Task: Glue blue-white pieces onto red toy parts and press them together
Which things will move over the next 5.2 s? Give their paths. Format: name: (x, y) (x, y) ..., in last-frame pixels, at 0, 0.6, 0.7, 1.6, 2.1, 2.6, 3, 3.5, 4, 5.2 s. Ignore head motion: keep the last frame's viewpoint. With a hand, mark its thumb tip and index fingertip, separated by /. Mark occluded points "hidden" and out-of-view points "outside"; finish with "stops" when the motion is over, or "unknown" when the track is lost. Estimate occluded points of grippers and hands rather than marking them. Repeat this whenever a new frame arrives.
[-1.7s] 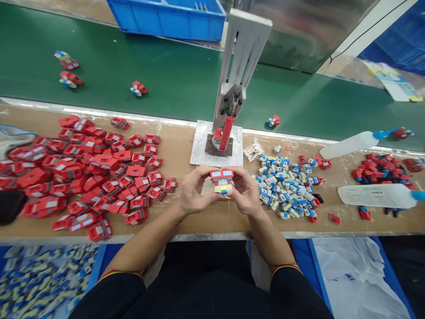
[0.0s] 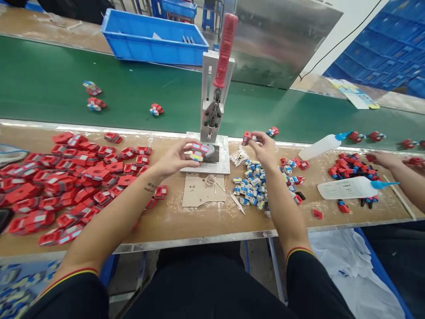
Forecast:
red-handled press lever: (225, 51) (225, 51) (225, 51) (216, 144) (213, 141) stops
red and blue-white assembled toy: (248, 138) (257, 139) stops
red toy part: (199, 148) (203, 141) stops
red toy part: (143, 151) (143, 151) (143, 151) (143, 151) (143, 151) (143, 151) (145, 150) (181, 164) (187, 169) (204, 184)
left hand: (201, 168)/(201, 148) (206, 151)/(202, 138) (207, 151)/(204, 138) (209, 151)/(209, 139) (208, 151)/(208, 140) (184, 151)/(184, 134) (150, 154)/(151, 150) (179, 152)/(183, 152) (197, 175)/(191, 164) (212, 192)/(208, 180)
right hand: (245, 142)/(246, 134) (253, 69)/(255, 54) (254, 45)/(249, 25) (207, 144)/(212, 137) (195, 137)/(209, 146) (236, 147)/(235, 144) (213, 186)/(214, 181) (212, 182)/(209, 186) (212, 177)/(215, 180) (214, 178)/(218, 182)

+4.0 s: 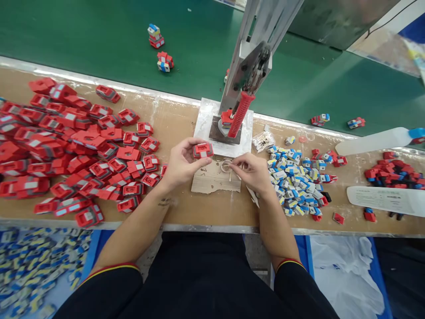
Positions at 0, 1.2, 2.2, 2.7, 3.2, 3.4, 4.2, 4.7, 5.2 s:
red toy part: (203, 151) (221, 172) (213, 163) (216, 166) (217, 166) (216, 167) (214, 166) (214, 163) (210, 154)
thin wooden glue stick: (229, 164) (231, 170) (231, 165) (235, 167) (227, 169) (228, 169) (232, 169) (230, 169) (236, 172)
left hand: (215, 160)/(207, 143) (230, 183)/(227, 168) (222, 169)/(219, 159) (224, 172)/(224, 163) (225, 173)/(224, 165) (225, 173)/(224, 164) (223, 171)/(222, 164) (223, 172)/(221, 160) (219, 166)/(213, 149)
right hand: (231, 164)/(234, 168) (238, 169)/(243, 175) (231, 165)/(233, 168) (241, 165)/(248, 170) (230, 168)/(238, 172) (232, 168)/(239, 172) (231, 169)/(240, 175) (229, 171)/(229, 173) (256, 169)/(252, 167)

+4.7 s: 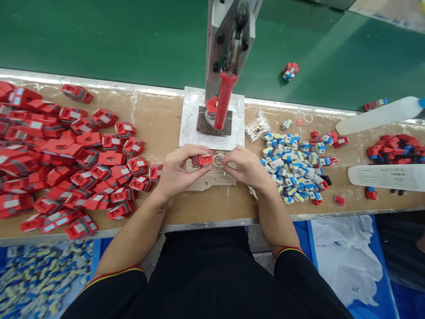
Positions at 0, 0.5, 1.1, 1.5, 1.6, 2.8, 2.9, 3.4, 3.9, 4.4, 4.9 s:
red toy part: (212, 105) (212, 105) (212, 105) (212, 105) (212, 105) (212, 105) (212, 105) (212, 105) (212, 105) (222, 130) (274, 81)
blue-white toy piece: hidden hidden hidden hidden hidden hidden hidden hidden hidden (226, 149) (280, 83)
red toy part: (202, 159) (196, 150) (201, 159) (199, 157) (203, 152) (208, 173) (208, 169) (192, 129) (208, 120) (205, 144) (184, 115)
blue-white toy piece: hidden hidden (225, 156) (222, 160) (219, 161) (212, 185) (213, 183) (194, 142) (207, 131) (195, 156) (176, 122)
left hand: (213, 168)/(209, 156) (207, 162)/(199, 144) (213, 169)/(210, 151) (212, 167)/(207, 147) (214, 170)/(210, 146) (214, 194)/(209, 165) (217, 195)/(208, 159) (198, 153)/(199, 132) (205, 141)/(210, 127) (195, 179)/(213, 150) (186, 129)/(185, 107)
right hand: (221, 166)/(221, 168) (250, 160)/(246, 158) (222, 165)/(231, 147) (218, 166)/(226, 154) (213, 164)/(227, 156) (217, 200)/(208, 162) (216, 197)/(207, 159) (215, 150)/(213, 129) unknown

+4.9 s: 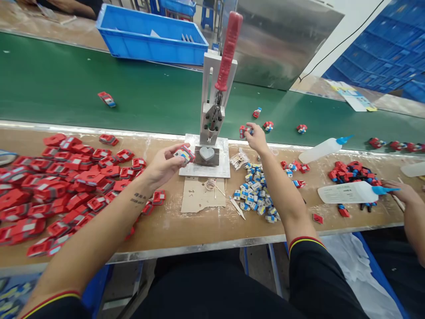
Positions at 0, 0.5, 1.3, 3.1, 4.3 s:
red-handled press lever: (228, 51) (228, 51) (228, 53) (227, 51) (217, 149)
blue-white toy piece: (250, 131) (272, 143) stops
red toy part: (187, 152) (193, 145) (187, 140) (206, 145) (206, 146)
blue-white toy piece: (181, 157) (185, 152) (190, 145) hidden hidden
left hand: (188, 161)/(187, 148) (199, 147)/(193, 143) (195, 152)/(185, 134) (208, 154)/(206, 143) (208, 153)/(209, 142)
right hand: (244, 134)/(242, 126) (249, 108)/(253, 92) (232, 52)/(224, 49) (215, 71)/(221, 41) (216, 155)/(209, 147)

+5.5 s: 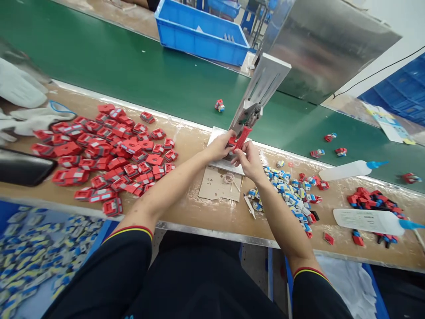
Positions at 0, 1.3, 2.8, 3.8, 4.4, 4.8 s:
red toy part: (171, 155) (220, 164) (225, 173) (226, 176) (223, 171) (222, 170)
thin wooden glue stick: hidden (236, 175) (249, 168) (243, 168) (241, 171) (237, 174)
left hand: (233, 149)/(238, 139) (224, 172)/(219, 162) (228, 183)/(226, 171) (228, 187)/(227, 174) (227, 181)/(226, 171) (225, 178)/(223, 170)
right hand: (234, 149)/(241, 152) (232, 177)/(228, 180) (251, 172)/(250, 174) (243, 175)/(242, 177) (241, 175)/(239, 179) (236, 177)/(233, 180)

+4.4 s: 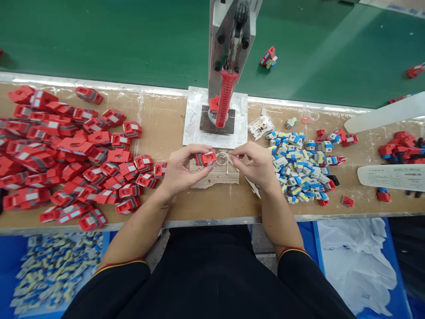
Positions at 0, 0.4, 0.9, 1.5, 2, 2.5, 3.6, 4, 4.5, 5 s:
blue-white toy piece: hidden hidden hidden hidden hidden hidden (273, 137) (245, 156) (219, 162) (219, 164)
thin wooden glue stick: (228, 155) (225, 157) (222, 161) (219, 162) (223, 160) (224, 160) (231, 165) (231, 165) hidden hidden
left hand: (215, 167)/(211, 154) (212, 163)/(208, 152) (216, 167)/(214, 157) (216, 167)/(214, 157) (215, 166)/(214, 157) (209, 162)/(208, 152) (213, 166)/(207, 148) (216, 169)/(210, 152) (212, 165)/(210, 152) (214, 180)/(212, 158)
right hand: (234, 154)/(232, 159) (229, 156)/(226, 160) (232, 159)/(234, 161) (227, 161)/(228, 163) (231, 158)/(232, 162) (226, 163)/(222, 165) (276, 139)/(265, 128) (235, 176)/(245, 150) (216, 170)/(218, 159) (213, 174)/(218, 165)

